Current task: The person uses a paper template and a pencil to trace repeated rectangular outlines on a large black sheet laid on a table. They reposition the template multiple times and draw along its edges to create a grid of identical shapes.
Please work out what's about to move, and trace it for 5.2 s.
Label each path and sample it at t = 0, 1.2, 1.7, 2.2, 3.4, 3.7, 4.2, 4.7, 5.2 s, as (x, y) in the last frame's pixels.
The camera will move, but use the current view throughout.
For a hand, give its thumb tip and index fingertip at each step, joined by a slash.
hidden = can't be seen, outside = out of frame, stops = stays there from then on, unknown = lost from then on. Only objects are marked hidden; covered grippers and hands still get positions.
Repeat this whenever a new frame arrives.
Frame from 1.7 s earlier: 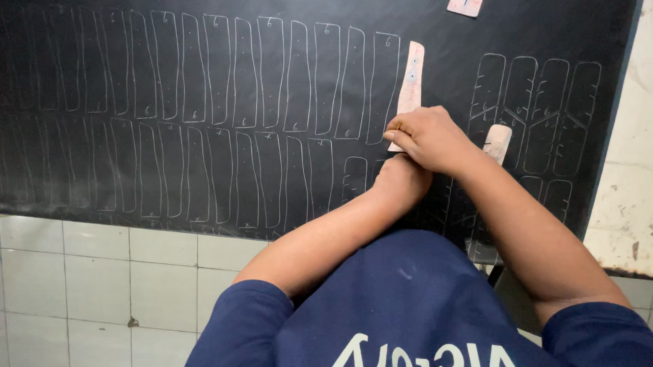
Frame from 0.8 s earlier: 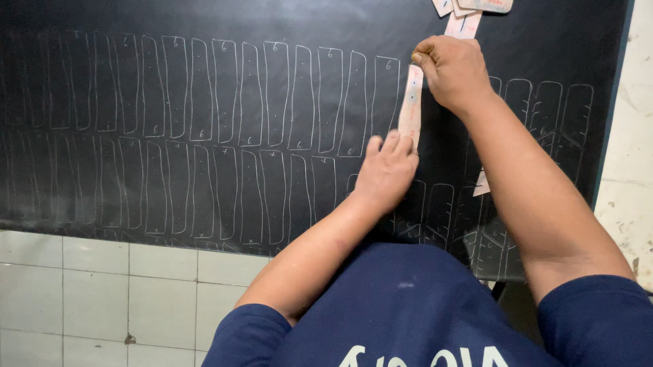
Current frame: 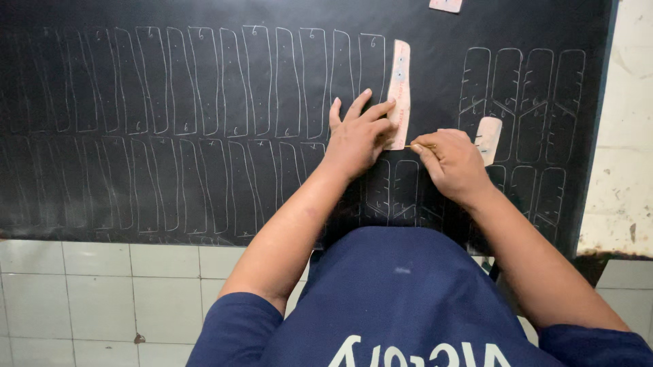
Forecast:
long pink paper template: (399, 95) (399, 96) (399, 97) (400, 98) (424, 103) stops
thin yellow pencil: (413, 146) (410, 74) (412, 53) (419, 33) (440, 135) stops
left hand: (386, 140)/(393, 130) (387, 140)/(392, 130) (391, 150)/(393, 130) (392, 155)/(392, 113) (412, 146)/(413, 98) (412, 142)/(413, 94) stops
right hand: (416, 149)/(415, 147) (412, 71)/(411, 71) (420, 45)/(416, 47) (401, 42)/(403, 40) (431, 148)/(435, 119) stops

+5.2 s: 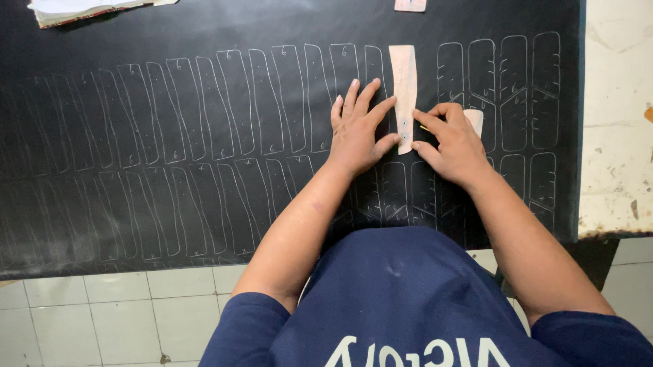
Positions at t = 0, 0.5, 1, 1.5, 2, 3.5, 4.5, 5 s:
thin yellow pencil: (424, 128) (424, 128) hidden hidden hidden hidden (410, 154) (428, 119)
left hand: (396, 139)/(393, 99) (398, 141)/(395, 98) (412, 144)/(404, 121) (395, 144)/(408, 121) (418, 141)/(408, 112) (403, 134)/(406, 124) (397, 134)/(404, 116) (382, 120)/(402, 115)
right hand: (416, 148)/(416, 114) (416, 148)/(416, 115) (434, 83)/(433, 83) (432, 107)/(431, 94) (408, 100)/(408, 100) (425, 100)/(427, 97) (410, 156)/(411, 152) (423, 117)/(421, 117)

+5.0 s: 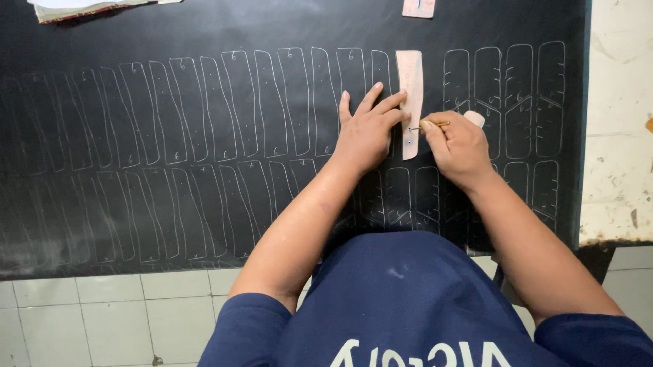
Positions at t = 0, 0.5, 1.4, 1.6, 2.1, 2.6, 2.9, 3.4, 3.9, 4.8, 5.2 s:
long pink paper template: (411, 104) (412, 104) (318, 131) (309, 139) (309, 139) (309, 139) (309, 139) (309, 139) (309, 139) (317, 128) (458, 119)
thin yellow pencil: (433, 124) (432, 131) (429, 143) (427, 135) (413, 151) (413, 157) (432, 124) (435, 61) (444, 69) (355, 147) (407, 136)
left hand: (386, 124)/(405, 120) (384, 125)/(405, 116) (335, 160)/(330, 135) (301, 183)/(290, 154) (300, 192)/(290, 163) (298, 189)/(288, 163) (294, 182)/(277, 154) (284, 170)/(272, 159) (284, 170)/(272, 159) (280, 170)/(276, 153) (287, 198)/(284, 168)
right hand: (427, 123)/(425, 122) (426, 130)/(424, 128) (425, 150)/(416, 148) (414, 141)/(403, 144) (406, 147)/(399, 141) (407, 153)/(400, 148) (422, 114)/(417, 107) (425, 45)/(419, 40) (438, 50)/(425, 55) (344, 156)/(353, 141) (461, 140)/(475, 133)

